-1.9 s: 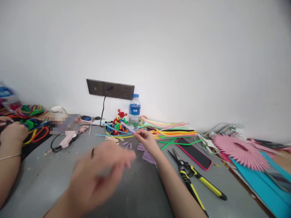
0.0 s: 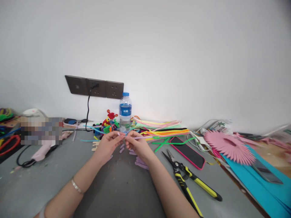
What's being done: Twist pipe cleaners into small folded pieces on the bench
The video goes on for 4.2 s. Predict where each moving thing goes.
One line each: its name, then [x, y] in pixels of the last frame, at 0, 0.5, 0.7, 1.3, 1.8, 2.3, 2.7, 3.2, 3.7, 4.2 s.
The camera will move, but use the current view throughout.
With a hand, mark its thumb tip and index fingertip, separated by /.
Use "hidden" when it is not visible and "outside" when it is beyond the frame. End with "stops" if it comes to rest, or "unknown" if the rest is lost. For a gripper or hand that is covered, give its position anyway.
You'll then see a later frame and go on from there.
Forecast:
left hand: [123, 135]/[122, 137] [122, 135]/[119, 138] [125, 138]/[123, 141] [130, 144]/[125, 151] [129, 146]/[124, 153] [129, 147]/[126, 152] [124, 141]/[123, 146] [125, 138]/[121, 145] [126, 140]/[123, 147] [126, 141]/[124, 143]
right hand: [126, 136]/[129, 139] [131, 135]/[130, 136] [130, 135]/[130, 135] [129, 136]/[131, 137] [126, 145]/[128, 144] [126, 143]/[127, 144] [124, 138]/[126, 140] [126, 138]/[126, 138] [125, 139]/[126, 140] [126, 137]/[127, 139]

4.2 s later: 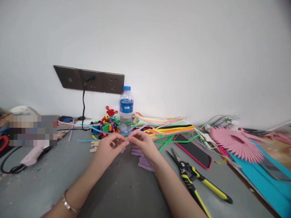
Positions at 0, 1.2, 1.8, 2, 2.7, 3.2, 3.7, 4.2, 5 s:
light purple pipe cleaner: [133, 134] [137, 140] [133, 138] [133, 138] [136, 137] [136, 136] [134, 136] [134, 134] [135, 137]
left hand: [127, 141]/[125, 143] [122, 136]/[121, 138] [121, 133]/[119, 135] [121, 133]/[119, 134] [130, 146]/[128, 146] [130, 145]/[128, 145] [125, 141]/[126, 142] [127, 141]/[125, 138] [129, 138]/[127, 146]
right hand: [128, 137]/[129, 139] [126, 137]/[127, 141] [125, 137]/[127, 139] [124, 139]/[126, 140] [130, 146]/[132, 144] [130, 142]/[131, 142] [128, 140]/[130, 139] [129, 135]/[131, 137] [129, 142]/[131, 142]

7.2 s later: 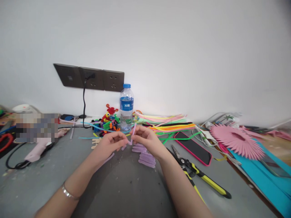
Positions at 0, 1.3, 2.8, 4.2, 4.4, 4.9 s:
left hand: [129, 141]/[126, 144] [130, 139]/[129, 143] [125, 134]/[125, 137] [131, 146]/[128, 151] [131, 143]/[128, 150] [130, 142]/[130, 151]
right hand: [131, 137]/[132, 136] [129, 137]/[132, 136] [129, 138]/[126, 141] [130, 142]/[133, 141] [131, 142]/[134, 141] [131, 140]/[135, 139]

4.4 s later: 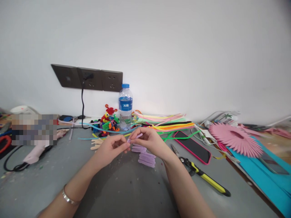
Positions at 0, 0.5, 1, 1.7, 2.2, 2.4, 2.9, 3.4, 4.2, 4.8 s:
light purple pipe cleaner: [133, 138] [134, 137] [130, 137] [132, 138] [127, 136] [124, 133] [123, 135] [124, 135] [129, 141] [130, 139]
left hand: [131, 143]/[127, 150] [130, 142]/[129, 151] [128, 142]/[124, 151] [128, 143]/[127, 150] [125, 134]/[126, 138] [124, 133]/[124, 135] [122, 133]/[121, 135] [127, 136]/[127, 138] [131, 144]/[133, 146] [130, 144]/[129, 145]
right hand: [130, 142]/[133, 141] [130, 140]/[134, 139] [129, 137]/[131, 138] [132, 138]/[134, 138] [127, 136]/[129, 139] [126, 137]/[126, 142] [125, 139]/[130, 143] [128, 140]/[130, 140] [129, 138]/[133, 140] [128, 140]/[130, 141]

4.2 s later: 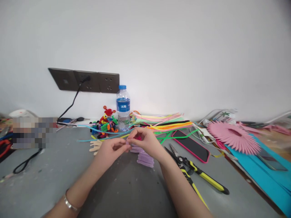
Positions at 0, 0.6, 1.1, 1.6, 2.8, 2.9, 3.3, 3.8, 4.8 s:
light purple pipe cleaner: [127, 142] [128, 140] [120, 135] [122, 137] [126, 149] [128, 157] [128, 147] [125, 139] [131, 132]
left hand: [129, 145]/[132, 147] [128, 144]/[127, 146] [122, 135]/[123, 137] [124, 137]/[125, 141] [131, 156]/[128, 159] [133, 165]/[129, 167] [128, 146]/[126, 153] [125, 141]/[124, 144] [123, 150]/[123, 152]
right hand: [126, 139]/[131, 141] [125, 141]/[128, 142] [124, 138]/[123, 144] [126, 141]/[127, 142] [128, 159]/[131, 155] [129, 168]/[128, 156] [126, 146]/[130, 146] [125, 139]/[127, 141] [131, 133]/[133, 136]

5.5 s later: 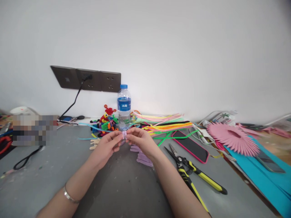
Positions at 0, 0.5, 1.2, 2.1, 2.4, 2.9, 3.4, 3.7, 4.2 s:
light purple pipe cleaner: [126, 135] [126, 136] [125, 145] hidden hidden [121, 144] hidden hidden hidden
light purple pipe cleaner: hidden hidden hidden [88, 171] [123, 155] [131, 152] [127, 142] [141, 138] [141, 130]
small twisted purple pipe cleaner piece: [123, 136] [124, 137] [123, 146] hidden hidden [121, 149] [121, 149] hidden hidden
small folded purple pipe cleaner piece: hidden hidden hidden [121, 159] [121, 159] [121, 159] [121, 159] [123, 157] [125, 144]
left hand: [125, 135]/[124, 138] [125, 135]/[124, 138] [121, 146]/[120, 150] [111, 155]/[110, 157] [114, 134]/[111, 138] [123, 135]/[120, 139] [116, 129]/[115, 132] [127, 156]/[121, 157] [125, 145]/[123, 146]
right hand: [125, 136]/[126, 135] [126, 137]/[127, 137] [128, 145]/[124, 146] [121, 156]/[121, 152] [119, 144]/[116, 147] [128, 133]/[126, 132] [121, 144]/[125, 152] [136, 125]/[143, 134] [132, 131]/[130, 130]

